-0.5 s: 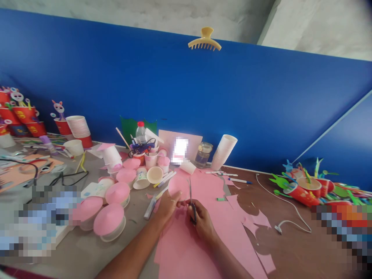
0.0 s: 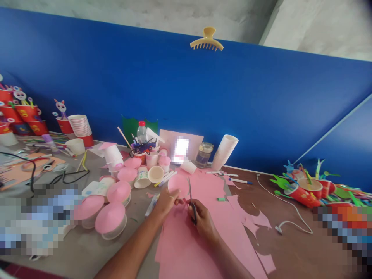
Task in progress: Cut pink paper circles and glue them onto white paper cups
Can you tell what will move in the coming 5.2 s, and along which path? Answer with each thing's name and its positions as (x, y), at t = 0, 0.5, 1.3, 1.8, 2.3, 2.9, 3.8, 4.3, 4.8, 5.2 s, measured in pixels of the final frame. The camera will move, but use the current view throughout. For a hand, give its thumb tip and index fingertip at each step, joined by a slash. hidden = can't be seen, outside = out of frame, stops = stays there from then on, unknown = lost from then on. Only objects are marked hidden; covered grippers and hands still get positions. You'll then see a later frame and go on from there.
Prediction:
left hand: (182, 189)/(178, 195) (179, 188)/(176, 193) (177, 183)/(174, 188) (177, 184)/(175, 188) (181, 187)/(178, 193) (181, 187)/(176, 194) (180, 187)/(179, 194) (183, 189)/(182, 197) stops

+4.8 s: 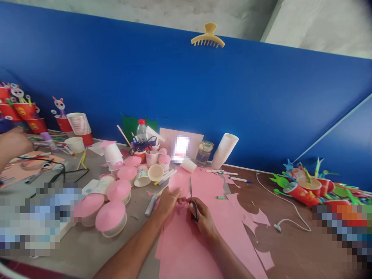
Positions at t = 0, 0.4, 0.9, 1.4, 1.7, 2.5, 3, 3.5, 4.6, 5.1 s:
black-handled scissors: (192, 201) (192, 201) (192, 201) (193, 201) (192, 201) (199, 198) (203, 193) (204, 187) stops
pink paper circle: (180, 184) (180, 184) (180, 184) (179, 183) (180, 184) (178, 185) (180, 185) (181, 191) (189, 190) (193, 191)
left hand: (183, 187)/(181, 198) (184, 188)/(182, 197) (184, 188)/(182, 198) (183, 188)/(180, 197) (183, 188)/(181, 198) (183, 187)/(181, 196) (184, 189)/(183, 195) (178, 193)/(182, 187) (191, 195)/(193, 200) (186, 192)/(186, 187)
right hand: (190, 202)/(186, 202) (190, 202)/(185, 202) (189, 201)/(185, 202) (190, 201)/(187, 203) (189, 201)/(187, 203) (195, 198)/(194, 197) (199, 196)/(202, 189) (202, 199)/(206, 187) (197, 200)/(195, 192) (200, 197)/(198, 189)

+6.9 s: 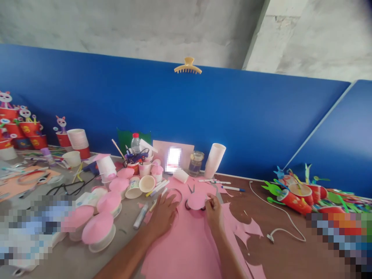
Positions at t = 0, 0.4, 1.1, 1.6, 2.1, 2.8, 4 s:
pink paper circle: (197, 201) (193, 203) (191, 208) (189, 210) (189, 210) (189, 210) hidden
white paper cup: (181, 175) (181, 175) (181, 175) (181, 175) (181, 175) (181, 173) (184, 222)
left hand: (172, 211)/(181, 204) (175, 216)/(181, 213) (170, 207)/(171, 210) (171, 210)/(175, 206) (165, 211)/(172, 203) (171, 210)/(175, 198) (185, 237)/(185, 219)
right hand: (207, 199)/(206, 195) (204, 200)/(201, 196) (202, 208)/(198, 202) (202, 205)/(201, 200) (196, 198)/(196, 192) (185, 180)/(185, 169) (188, 198)/(186, 195)

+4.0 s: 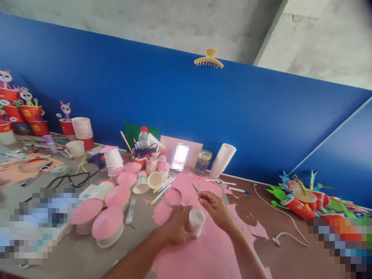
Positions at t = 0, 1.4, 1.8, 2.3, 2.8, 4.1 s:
white paper cup: (196, 222) (196, 241) (199, 225) (201, 228) stops
white pen with yellow cap: (161, 195) (179, 184) (219, 202) (201, 206) (194, 212) (198, 214)
left hand: (195, 236)/(194, 218) (189, 268)/(207, 241) (195, 241)/(200, 209) (194, 214)/(194, 198) (195, 213)/(199, 212) (195, 215)/(198, 214)
right hand: (200, 198)/(197, 194) (183, 185)/(180, 181) (221, 196)/(217, 192) (206, 207)/(201, 210) (201, 213)/(198, 216) (203, 215)/(200, 212)

